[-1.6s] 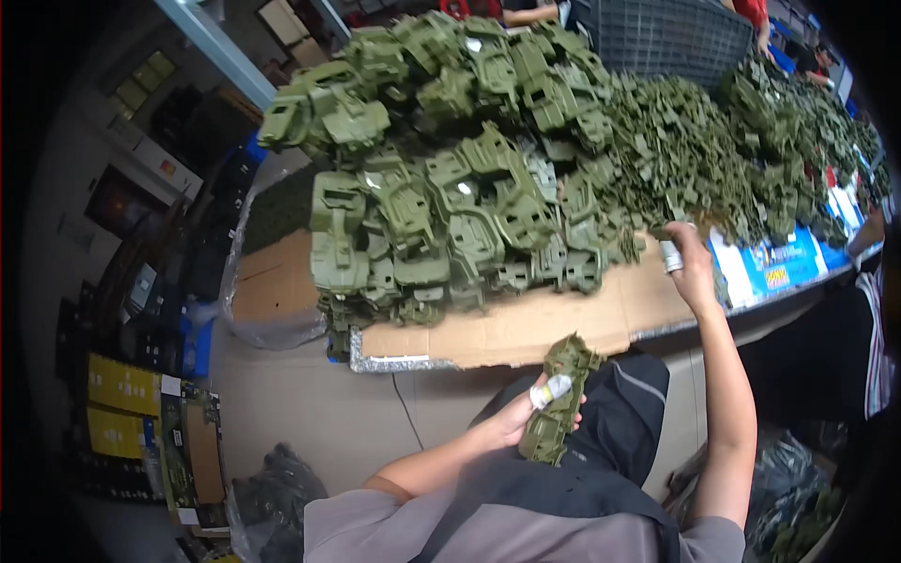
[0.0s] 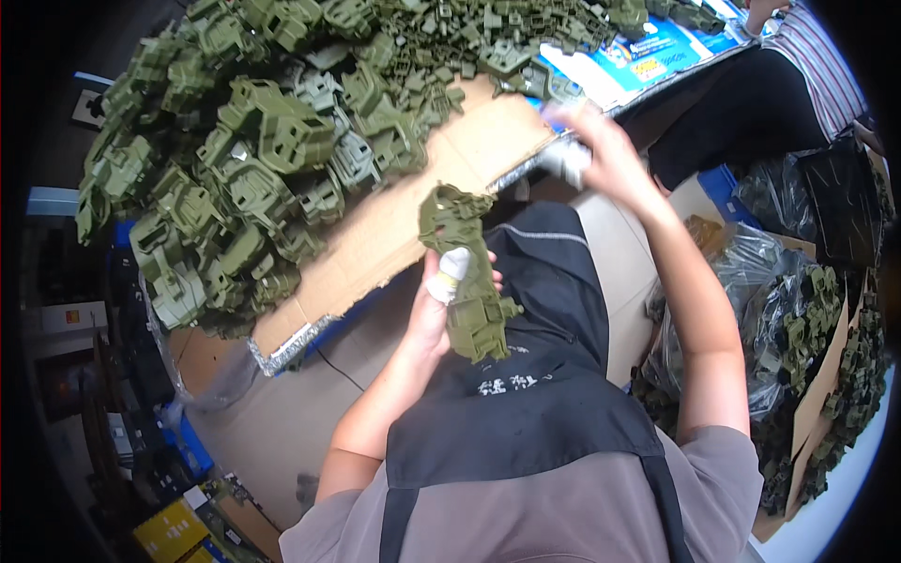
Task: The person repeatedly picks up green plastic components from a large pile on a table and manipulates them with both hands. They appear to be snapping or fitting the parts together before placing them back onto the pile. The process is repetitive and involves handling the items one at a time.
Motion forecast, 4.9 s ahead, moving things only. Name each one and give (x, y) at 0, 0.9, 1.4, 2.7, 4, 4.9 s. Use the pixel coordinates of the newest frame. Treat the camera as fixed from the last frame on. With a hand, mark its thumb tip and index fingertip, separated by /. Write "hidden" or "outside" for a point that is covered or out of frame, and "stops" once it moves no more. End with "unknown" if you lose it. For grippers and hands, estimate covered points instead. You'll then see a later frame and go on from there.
left hand: (450, 257)/(466, 236) (464, 236)/(436, 207) (456, 249)/(445, 214) (487, 353)/(525, 320) (496, 348)/(509, 315) (483, 361)/(510, 319)
right hand: (549, 205)/(521, 164) (501, 287)/(520, 224) (523, 291)/(505, 246) (550, 361)/(530, 321) (527, 346)/(514, 326) (528, 352)/(511, 328)

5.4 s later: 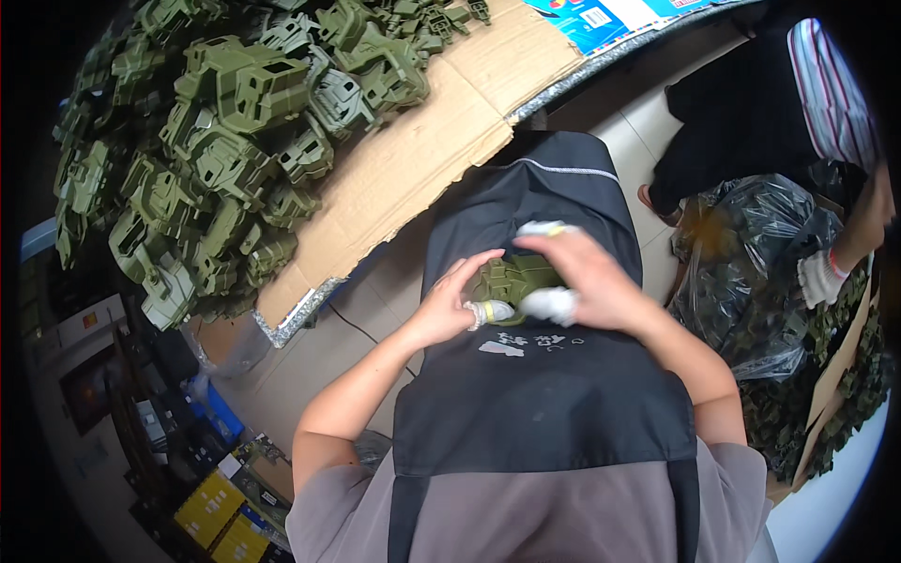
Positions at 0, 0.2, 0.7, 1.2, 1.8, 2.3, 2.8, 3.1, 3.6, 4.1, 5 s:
left hand: (487, 311)/(501, 253) (479, 316)/(490, 259) (491, 290)/(472, 218) (531, 289)/(532, 228) (517, 232)/(461, 146) (567, 154)/(534, 81) (515, 38)/(516, 38) (609, 244)/(613, 149) (599, 277)/(632, 242) (637, 260)/(647, 176) (598, 221)/(578, 161)
right hand: (539, 298)/(528, 237) (511, 302)/(492, 259) (526, 271)/(493, 222) (586, 292)/(559, 234) (597, 280)/(623, 222) (598, 250)/(642, 195) (592, 191)/(635, 145) (596, 263)/(662, 235) (684, 366)/(687, 346) (717, 321)/(724, 305) (790, 309)/(809, 320)

